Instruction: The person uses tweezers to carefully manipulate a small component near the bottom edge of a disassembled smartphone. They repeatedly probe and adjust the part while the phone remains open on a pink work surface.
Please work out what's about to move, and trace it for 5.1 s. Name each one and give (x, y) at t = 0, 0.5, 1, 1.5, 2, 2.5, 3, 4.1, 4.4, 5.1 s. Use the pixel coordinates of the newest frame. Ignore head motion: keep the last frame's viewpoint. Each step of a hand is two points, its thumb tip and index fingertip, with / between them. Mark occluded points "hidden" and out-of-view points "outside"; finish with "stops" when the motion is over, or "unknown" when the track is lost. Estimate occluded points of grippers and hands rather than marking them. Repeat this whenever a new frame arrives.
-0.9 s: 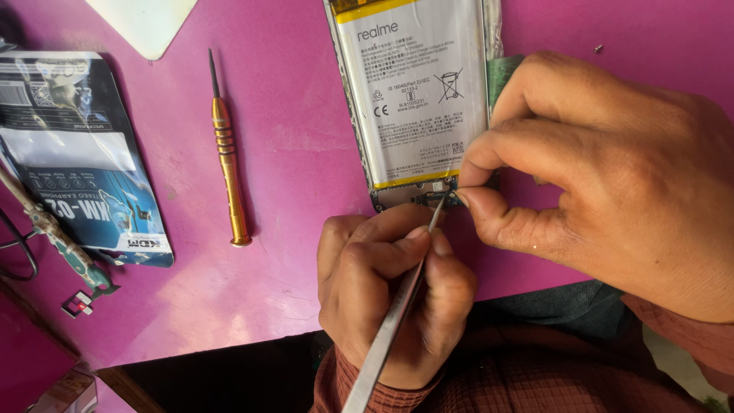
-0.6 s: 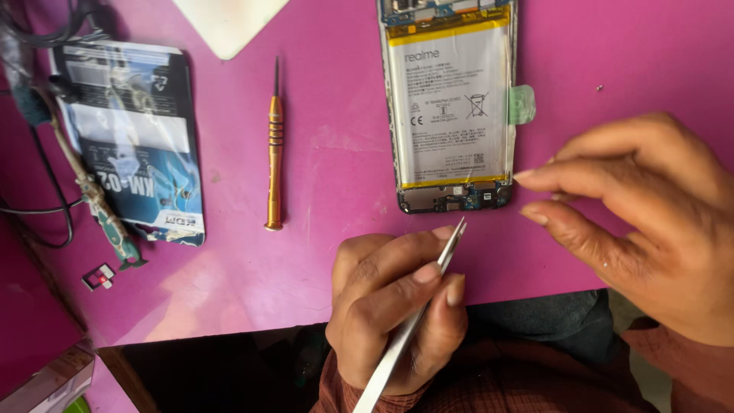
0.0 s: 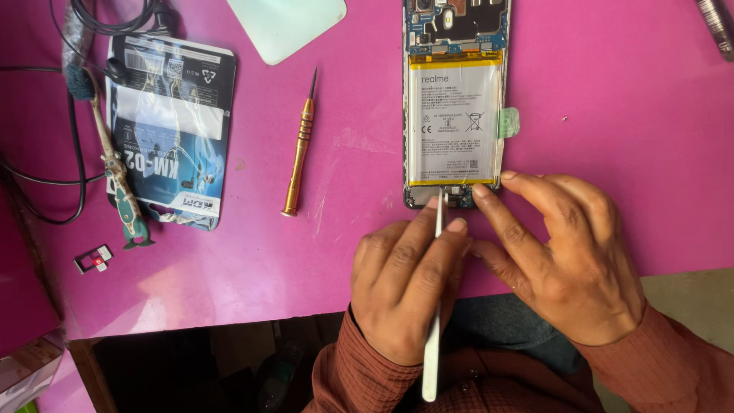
silver metal tweezers: (435, 295) (400, 289) (413, 254) (409, 250) (400, 253) (297, 297) (349, 241) (336, 146) stops
left hand: (461, 238)/(455, 216) (448, 235)/(427, 211) (464, 201)/(455, 176) (459, 204)/(453, 184) (453, 196)/(444, 185) (330, 263)/(313, 245) (338, 265)/(347, 217) (462, 258)/(458, 215) (457, 253)/(461, 206) (463, 292)/(427, 249)
right hand: (476, 242)/(479, 191) (481, 243)/(489, 189) (477, 224)/(492, 180) (476, 219)/(486, 180) (477, 216)/(489, 180) (485, 215)/(508, 174) (455, 359)/(452, 335) (479, 314)/(476, 299) (480, 299)/(478, 286) (471, 306)/(475, 284)

